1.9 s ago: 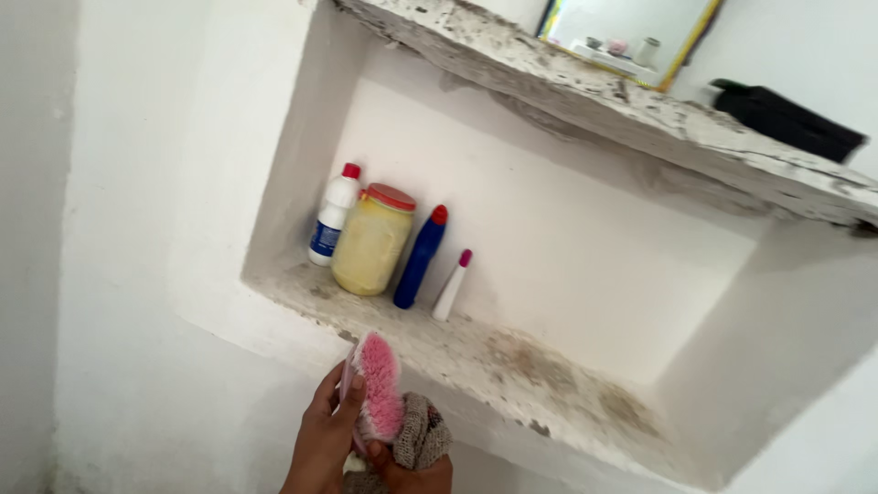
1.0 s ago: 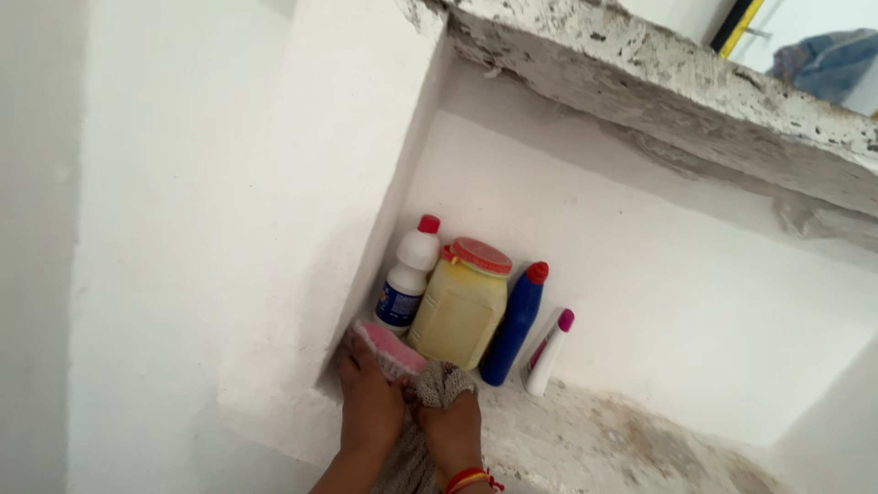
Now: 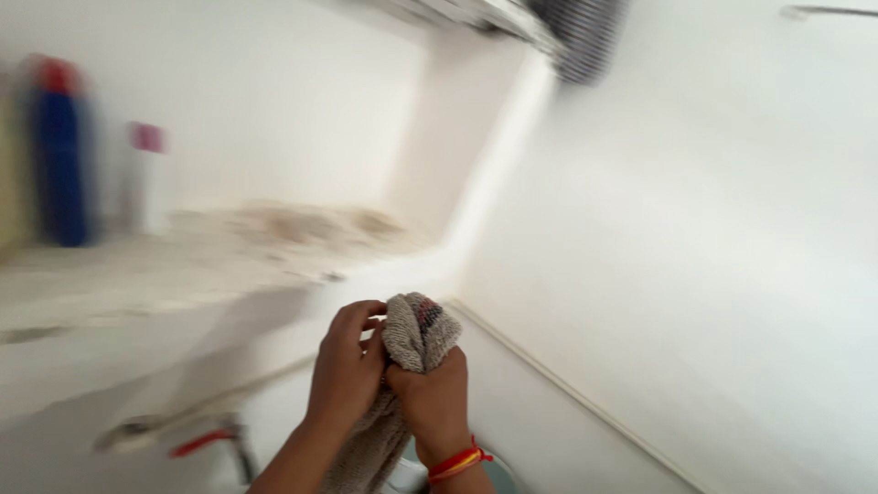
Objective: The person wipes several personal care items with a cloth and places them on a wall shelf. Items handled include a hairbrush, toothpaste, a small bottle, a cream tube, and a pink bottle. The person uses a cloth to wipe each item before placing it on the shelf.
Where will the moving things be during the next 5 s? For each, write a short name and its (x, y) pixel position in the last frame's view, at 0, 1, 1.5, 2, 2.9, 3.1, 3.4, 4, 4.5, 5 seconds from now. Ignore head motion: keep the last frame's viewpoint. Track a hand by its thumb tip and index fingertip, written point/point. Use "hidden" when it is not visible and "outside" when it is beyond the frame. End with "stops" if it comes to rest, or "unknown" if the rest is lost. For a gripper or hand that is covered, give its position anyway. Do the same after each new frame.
grey-beige woven cloth: (405, 357) outside outside outside outside outside outside outside outside outside
left hand: (382, 323)/(384, 307) outside outside outside outside outside outside outside outside outside
right hand: (389, 364)/(391, 335) outside outside outside outside outside outside outside outside outside

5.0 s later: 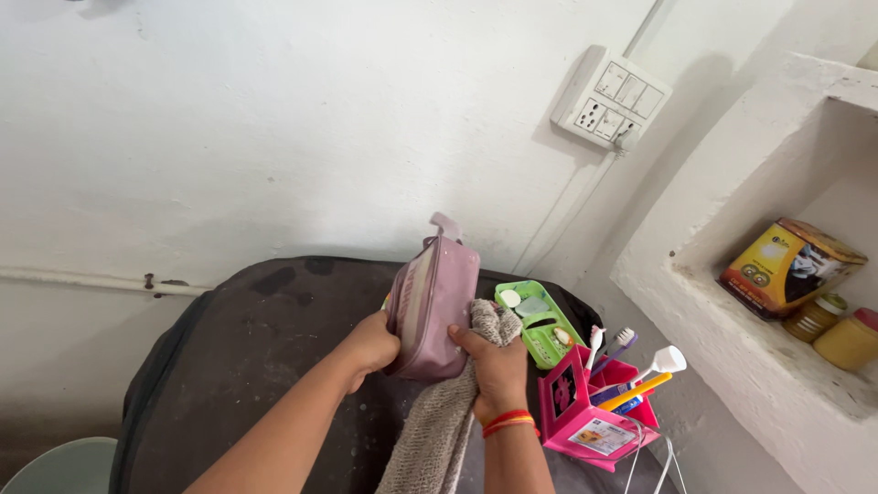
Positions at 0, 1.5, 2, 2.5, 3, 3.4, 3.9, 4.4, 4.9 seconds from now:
grey-beige woven cloth: (439, 419) (481, 423) (496, 428) (512, 436) (520, 442) (511, 441) (428, 438) (367, 434) outside
mauve wash bag: (434, 309) (484, 316) (473, 334) (480, 340) (481, 345) (473, 348) (408, 346) (290, 357) (266, 377)
left hand: (391, 349)/(401, 322) (402, 370)/(397, 320) (430, 414)/(419, 353) (424, 394)/(409, 362) (422, 395)/(407, 361) (417, 394)/(408, 355) (353, 360)/(387, 345) (240, 365)/(270, 358) (204, 391)/(211, 374)
right hand: (458, 330)/(476, 308) (525, 331)/(528, 324) (528, 342)/(524, 340) (536, 350)/(525, 345) (537, 353)/(523, 344) (528, 357)/(515, 353) (430, 366)/(447, 333) (330, 415)/(382, 394) (386, 457)/(398, 449)

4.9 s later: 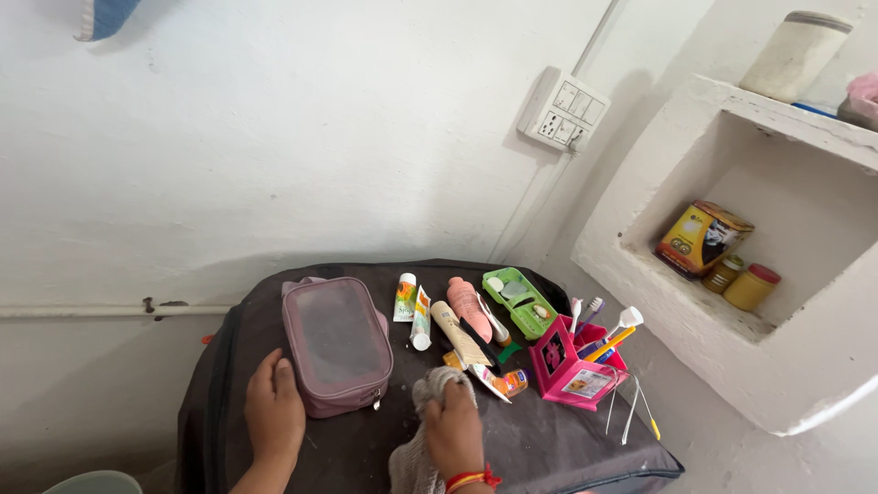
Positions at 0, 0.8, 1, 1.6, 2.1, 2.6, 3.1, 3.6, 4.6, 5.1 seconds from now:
grey-beige woven cloth: (423, 432) (421, 307) (384, 308) (361, 393) (346, 345) stops
mauve wash bag: (336, 343) (321, 317) (321, 317) (321, 317) hidden hidden hidden hidden hidden hidden
white bottle with yellow cap: (483, 377) (483, 377) (483, 377) (476, 366) (508, 356) (525, 335) (539, 322) (579, 404) outside hidden
left hand: (282, 361)/(279, 351) (395, 277)/(393, 233) (360, 235)/(339, 196) (394, 305)/(401, 273) (499, 380)/(499, 334) (532, 319)/(507, 301) (545, 307)/(517, 274) (573, 396)/(563, 369) outside outside
right hand: (437, 399)/(443, 394) (462, 249)/(468, 223) (410, 291)/(419, 277) (481, 388)/(473, 383) (498, 370)/(495, 364) (513, 336)/(511, 322) (531, 323)/(529, 307) (579, 426)/(587, 389) outside outside

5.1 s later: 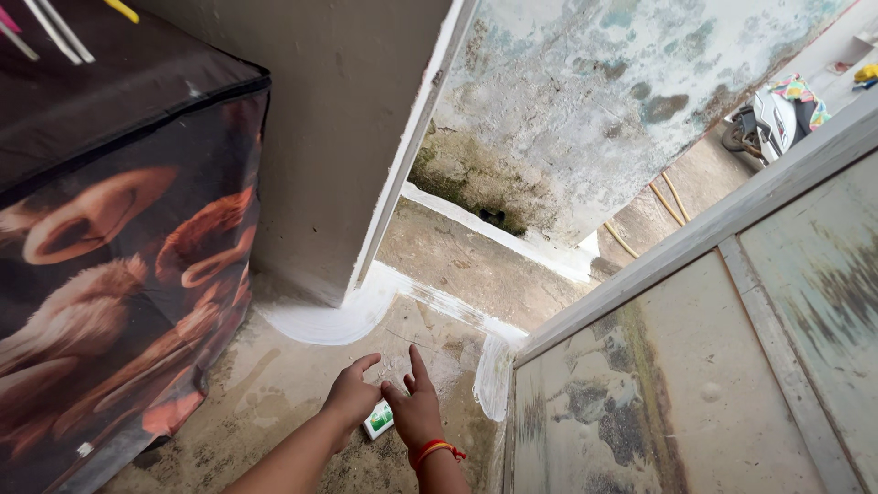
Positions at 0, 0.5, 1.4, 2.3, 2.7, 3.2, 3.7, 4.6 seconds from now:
left hand: (381, 388)/(376, 356) (305, 319)/(301, 273) outside unknown
right hand: (383, 385)/(413, 346) (327, 325)/(359, 285) outside unknown

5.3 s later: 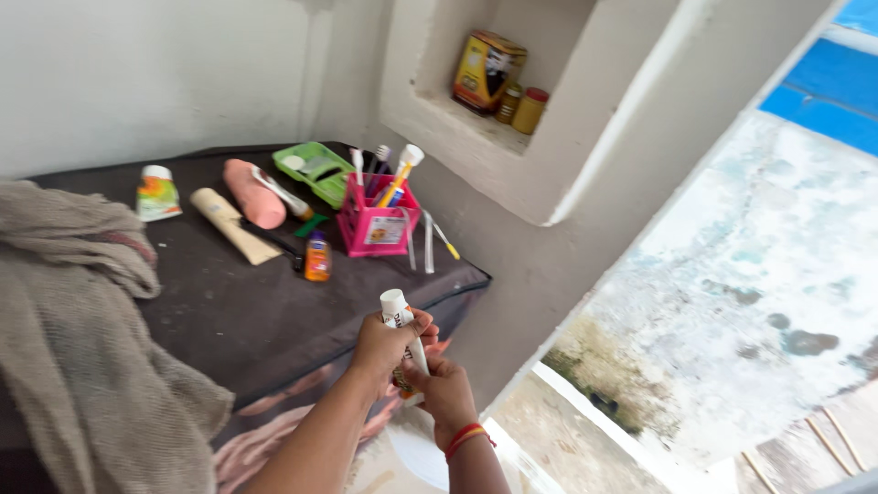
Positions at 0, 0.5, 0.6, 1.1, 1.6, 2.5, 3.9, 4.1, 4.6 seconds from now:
white Dant Kanti toothpaste tube: (405, 340) (462, 362) (461, 370) (544, 449) outside hidden hidden hidden hidden
left hand: (426, 319)/(424, 318) (473, 327)/(465, 322) (476, 338)/(471, 336) (539, 422)/(518, 409) (552, 441)/(537, 430) (262, 282)/(264, 275) (256, 236)/(246, 225) (249, 238)/(243, 222) (224, 222)/(204, 206)
right hand: (408, 368)/(404, 370) (461, 384)/(457, 384) (458, 389)/(453, 388) (551, 446)/(558, 444) (572, 467)/(573, 456) (291, 309)/(299, 295) (279, 245)/(275, 233) (281, 245)/(281, 230) (276, 242)/(272, 224)

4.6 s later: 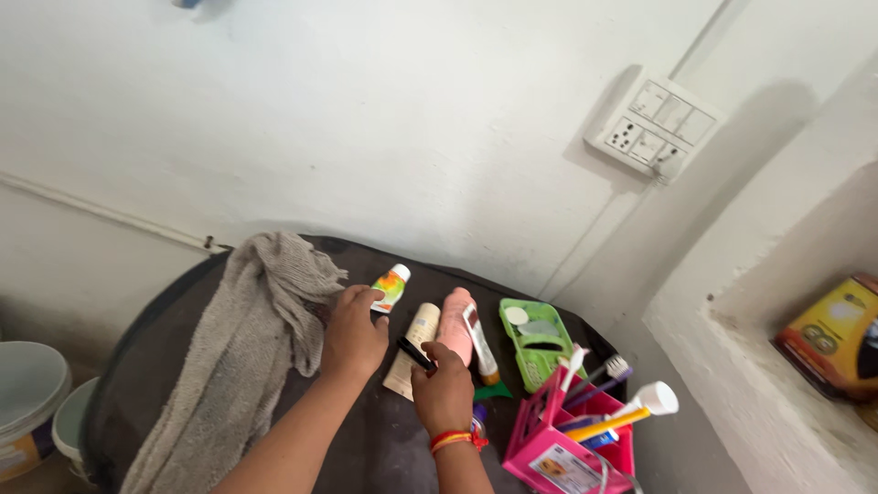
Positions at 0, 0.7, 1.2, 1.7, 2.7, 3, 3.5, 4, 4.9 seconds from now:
grey-beige woven cloth: (247, 350) (250, 346) (296, 298) (317, 380) (377, 465) (388, 450) (353, 469) hidden hidden
black razor: (417, 355) (430, 387) (430, 387) (430, 387) (430, 387) (430, 387) (430, 387) hidden hidden
small orange bottle with purple cap: (479, 421) (479, 421) (479, 421) (479, 421) (481, 423) (485, 371) (371, 350) outside hidden
left hand: (383, 322)/(378, 298) (226, 311)/(207, 312) (297, 205)/(309, 203) (341, 275)/(369, 276) (478, 430)/(465, 429) (494, 365)/(504, 359) (354, 330)/(394, 306) unknown
right hand: (415, 367)/(426, 345) (294, 358)/(299, 340) (255, 340)/(284, 305) (388, 313)/(394, 283) (509, 451)/(504, 455) (512, 417)/(493, 396) (396, 349)/(383, 310) outside unknown

